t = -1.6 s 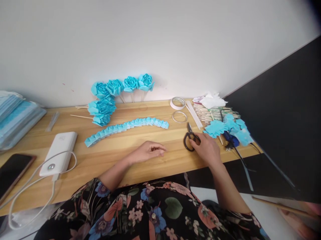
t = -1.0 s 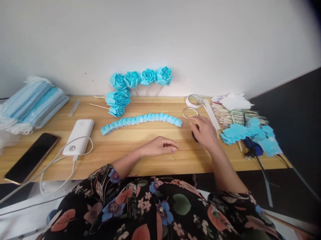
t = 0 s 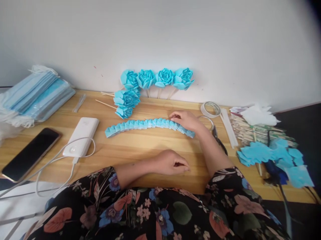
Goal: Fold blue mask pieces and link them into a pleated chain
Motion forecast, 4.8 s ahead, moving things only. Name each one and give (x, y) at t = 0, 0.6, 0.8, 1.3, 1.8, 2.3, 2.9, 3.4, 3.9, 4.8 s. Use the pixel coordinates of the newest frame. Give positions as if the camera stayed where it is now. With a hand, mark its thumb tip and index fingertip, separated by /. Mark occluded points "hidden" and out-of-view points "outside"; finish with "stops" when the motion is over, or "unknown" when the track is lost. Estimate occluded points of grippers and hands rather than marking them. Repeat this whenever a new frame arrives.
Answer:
pleated chain of folded blue mask pieces: (150, 123) (150, 123) (150, 123) (150, 123) (151, 123) (152, 123) (151, 123) (155, 124) (155, 128) (154, 131)
left hand: (186, 168)/(188, 173) (170, 126)/(171, 132) (173, 130)/(170, 131) (178, 145)/(177, 148) (169, 140)/(172, 139) (170, 140)/(171, 141) (170, 140)/(170, 142) (173, 141)/(174, 143) (104, 129)/(106, 123) (109, 117)/(116, 109)
right hand: (172, 119)/(170, 119) (181, 119)/(173, 128) (180, 125)/(173, 135) (180, 118)/(175, 117) (174, 115)/(173, 121) (174, 114)/(173, 121) (171, 122)/(168, 116) (174, 122)/(171, 120) (175, 127)/(170, 125) (183, 131)/(177, 127)

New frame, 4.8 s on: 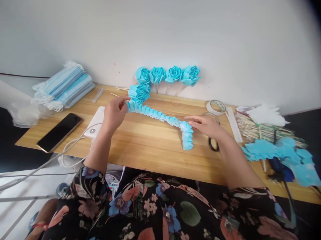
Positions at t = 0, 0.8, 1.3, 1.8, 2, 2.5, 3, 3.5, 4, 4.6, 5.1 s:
pleated chain of folded blue mask pieces: (163, 117) (164, 114) (157, 110) (158, 112) (158, 113) (158, 112) (160, 112) (159, 112) (160, 113) (159, 115) (158, 123)
left hand: (125, 105)/(131, 99) (136, 97)/(139, 93) (135, 94)/(141, 92) (142, 102)/(140, 107) (142, 102)/(139, 108) (134, 94)/(135, 99) (143, 101)/(142, 106) (141, 99)/(140, 105) (145, 104)/(144, 109) (143, 99)/(145, 110) (141, 111)/(141, 116)
right hand: (189, 122)/(183, 120) (157, 99)/(151, 95) (145, 94)/(145, 97) (143, 98)/(143, 98) (142, 96)/(144, 99) (145, 93)/(140, 95) (144, 96)/(148, 100) (147, 99)/(146, 102) (148, 97)/(149, 102) (149, 102)/(155, 107) (149, 108)/(149, 114)

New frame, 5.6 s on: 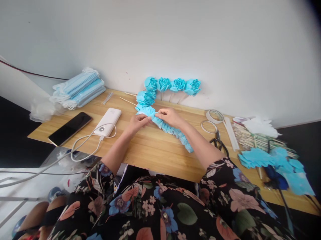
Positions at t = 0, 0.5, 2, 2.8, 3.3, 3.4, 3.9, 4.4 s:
pleated chain of folded blue mask pieces: (164, 125) (161, 125) (156, 120) (155, 117) (152, 116) (152, 116) (152, 113) (151, 113)
right hand: (154, 115)/(159, 119) (156, 117)/(156, 120) (156, 116)/(159, 122) (158, 118)/(160, 121) (160, 115)/(156, 118) (159, 118)/(157, 121) (159, 118)/(162, 123) (162, 119)/(161, 124)

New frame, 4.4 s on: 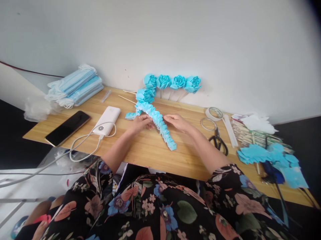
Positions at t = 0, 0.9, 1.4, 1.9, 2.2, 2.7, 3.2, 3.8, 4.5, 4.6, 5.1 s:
pleated chain of folded blue mask pieces: (151, 111) (155, 115) (156, 118) (156, 118) (159, 123) (159, 121) (159, 121) (158, 121) (161, 124) (170, 128) (161, 124)
left hand: (156, 119)/(152, 121) (167, 128)/(164, 132) (164, 127)/(161, 130) (165, 125)/(162, 130) (167, 129)/(164, 133) (165, 127)/(162, 130) (165, 126)/(162, 130) (166, 126)/(165, 131) (169, 126)/(167, 133) (172, 125)/(169, 131) (175, 136)/(172, 139)
right hand: (163, 117)/(161, 122) (168, 124)/(170, 127) (176, 119)/(168, 126) (170, 127)/(171, 131) (171, 126)/(173, 130) (177, 120)/(171, 128) (172, 133)/(171, 134) (174, 129)/(176, 133) (183, 130)/(187, 135) (184, 129)/(187, 136) (186, 126)/(184, 128)

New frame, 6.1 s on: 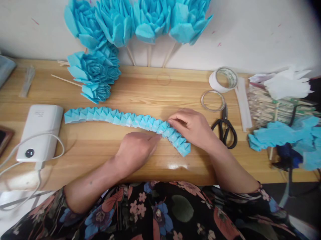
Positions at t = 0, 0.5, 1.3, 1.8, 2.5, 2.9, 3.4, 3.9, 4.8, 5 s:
left hand: (155, 141)/(155, 142) (157, 142)/(154, 144) (152, 137)/(152, 141) (152, 136)/(153, 139) (153, 136)/(153, 140) (155, 133)/(154, 136) (152, 130)/(155, 128) (155, 132)/(156, 131) (156, 132)/(157, 132) (158, 132)/(157, 134)
right hand: (169, 120)/(169, 125) (168, 121)/(163, 122) (164, 124)/(166, 129) (163, 124)/(168, 127) (167, 121)/(168, 128) (171, 121)/(164, 122) (168, 126)/(166, 130) (168, 130)/(162, 132) (169, 127)/(162, 128) (165, 130)/(163, 130)

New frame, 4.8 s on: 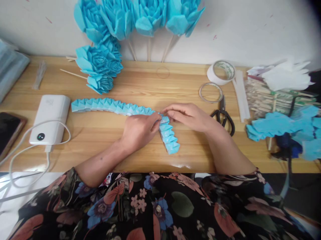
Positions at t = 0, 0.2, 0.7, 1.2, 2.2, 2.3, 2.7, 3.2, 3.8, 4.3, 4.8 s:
left hand: (156, 120)/(156, 122) (157, 120)/(157, 123) (158, 120)/(157, 121) (162, 122)/(158, 120) (158, 128)/(162, 123) (162, 126)/(166, 124) (158, 117)/(168, 120) (160, 118)/(165, 121) (159, 118)/(165, 121) stops
right hand: (167, 114)/(161, 117) (164, 117)/(162, 118) (164, 118)/(161, 120) (166, 117)/(164, 119) (169, 114)/(164, 113) (169, 113)/(164, 113) (169, 116)/(165, 117) (174, 113)/(167, 115) (173, 115)/(168, 110) (169, 113)/(166, 117) (169, 114)/(166, 118)

